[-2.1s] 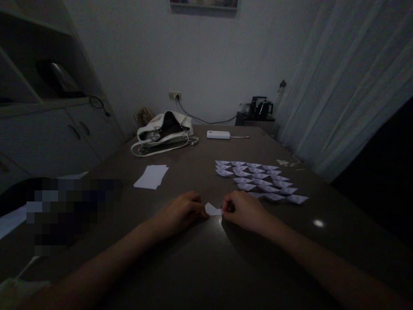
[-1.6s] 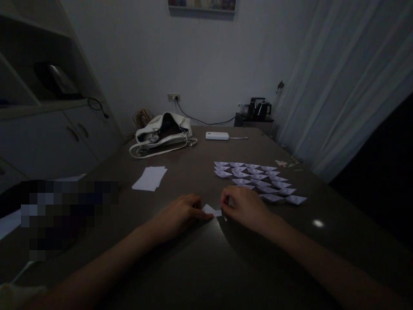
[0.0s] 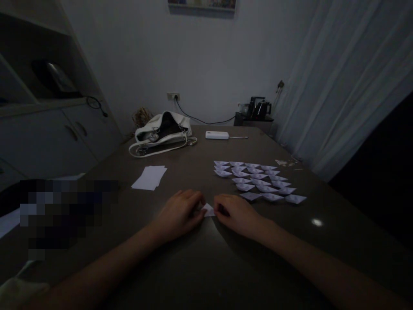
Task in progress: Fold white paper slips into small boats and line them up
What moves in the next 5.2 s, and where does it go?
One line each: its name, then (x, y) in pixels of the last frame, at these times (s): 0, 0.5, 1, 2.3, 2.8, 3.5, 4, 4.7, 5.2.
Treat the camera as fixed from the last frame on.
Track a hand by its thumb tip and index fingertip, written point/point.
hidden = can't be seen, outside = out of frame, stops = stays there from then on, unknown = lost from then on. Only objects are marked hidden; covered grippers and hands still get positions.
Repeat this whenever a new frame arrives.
small folded white paper slip: (208, 210) (208, 211) (207, 211) (211, 207) (213, 206) (212, 204) (211, 208) (214, 214) (214, 218)
left hand: (203, 210)/(203, 207) (200, 215)/(196, 217) (194, 215)/(189, 217) (202, 212)/(205, 212) (203, 215)/(210, 210) (207, 217)/(215, 202) (204, 214)/(213, 202) (206, 217)/(213, 208) (207, 219)/(214, 213)
right hand: (220, 213)/(218, 214) (220, 212)/(218, 214) (220, 212)/(218, 214) (216, 202)/(218, 199) (210, 212)/(210, 199) (209, 213)/(209, 202) (212, 209)/(210, 195) (210, 213)/(209, 197) (213, 217)/(206, 201)

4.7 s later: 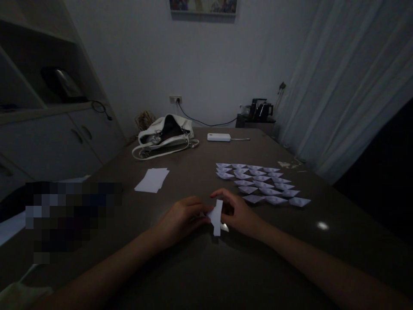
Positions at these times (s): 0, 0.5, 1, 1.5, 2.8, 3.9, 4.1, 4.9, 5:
small folded white paper slip: (216, 217) (216, 221) (212, 212) (208, 203) (211, 208) (212, 208) stops
left hand: (208, 220)/(215, 211) (210, 222)/(216, 216) (208, 212)/(210, 211) (207, 205)/(207, 207) (205, 210)/(210, 206) (209, 210)/(209, 211) (209, 210)/(211, 211) (209, 205)/(210, 207) (209, 205)/(209, 208)
right hand: (212, 216)/(211, 200) (215, 220)/(209, 203) (212, 210)/(211, 199) (212, 210)/(211, 201) (212, 207)/(211, 212) (214, 207)/(210, 207) stops

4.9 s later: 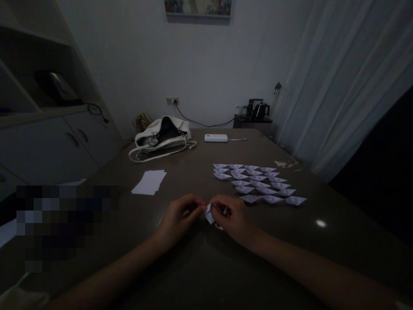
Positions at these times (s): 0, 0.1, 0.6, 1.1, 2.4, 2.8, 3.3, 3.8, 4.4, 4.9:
small folded white paper slip: (210, 214) (209, 212) (212, 214) (210, 213) (209, 211) (206, 213) (208, 208) (207, 208) stops
left hand: (205, 207)/(206, 208) (205, 207)/(205, 209) (207, 210)/(207, 212) (205, 217)/(205, 219) (207, 209)/(208, 210) (202, 204)/(202, 209) (204, 206)/(204, 208) (208, 209)/(208, 203) (205, 204)/(203, 203) (206, 211)/(204, 204)

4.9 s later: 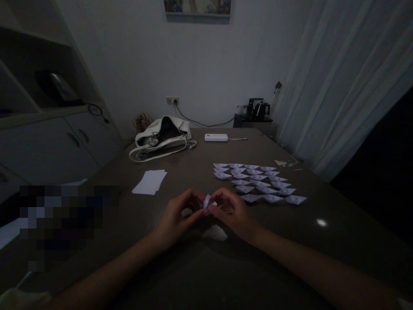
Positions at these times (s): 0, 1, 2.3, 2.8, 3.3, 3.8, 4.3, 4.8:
small folded white paper slip: (207, 204) (206, 207) (206, 212) (202, 210) (204, 209) (206, 213) stops
left hand: (206, 210)/(204, 203) (208, 206)/(204, 210) (207, 209)/(208, 212) (206, 209)/(207, 211) (206, 206)/(206, 203) (208, 205)/(208, 206) (206, 202)/(203, 208) (205, 202)/(203, 207)
right hand: (209, 207)/(212, 203) (207, 209)/(207, 207) (210, 214)/(209, 216) (210, 215)/(207, 214) (207, 209)/(207, 200) (207, 208)/(207, 202) (207, 207)/(208, 212) (207, 209)/(209, 214)

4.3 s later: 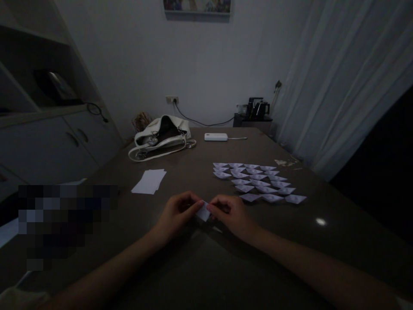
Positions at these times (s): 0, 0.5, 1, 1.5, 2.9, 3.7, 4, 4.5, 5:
small folded white paper slip: (203, 212) (203, 213) (205, 210) (208, 210) (206, 204) (212, 206) (210, 209) (212, 213) (209, 210)
right hand: (207, 207)/(208, 212) (206, 208)/(208, 214) (207, 207)/(213, 219) (206, 207)/(209, 219) (208, 202)/(208, 221) (206, 214)/(208, 226) (210, 202)/(207, 220) (213, 200)/(216, 224) (208, 205)/(215, 230)

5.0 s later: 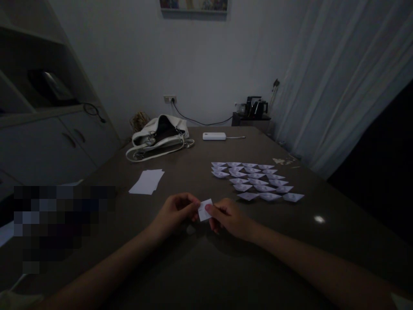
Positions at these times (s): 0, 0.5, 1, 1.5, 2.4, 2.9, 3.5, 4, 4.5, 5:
small folded white paper slip: (205, 210) (207, 205) (210, 206) (208, 203) (207, 204) (206, 203) (203, 203) stops
left hand: (203, 203)/(199, 209) (202, 200)/(199, 205) (205, 204)/(203, 210) (205, 204)/(201, 211) (201, 211)/(204, 202) (201, 208)/(203, 204) (199, 202)/(199, 204) (200, 202)/(197, 201) (198, 200)/(195, 203) (198, 199)/(194, 201)
right hand: (204, 205)/(212, 230) (201, 213)/(205, 226) (205, 213)/(209, 226) (205, 214)/(209, 226) (209, 198)/(212, 206) (208, 201)/(208, 197) (208, 202)/(210, 201) stops

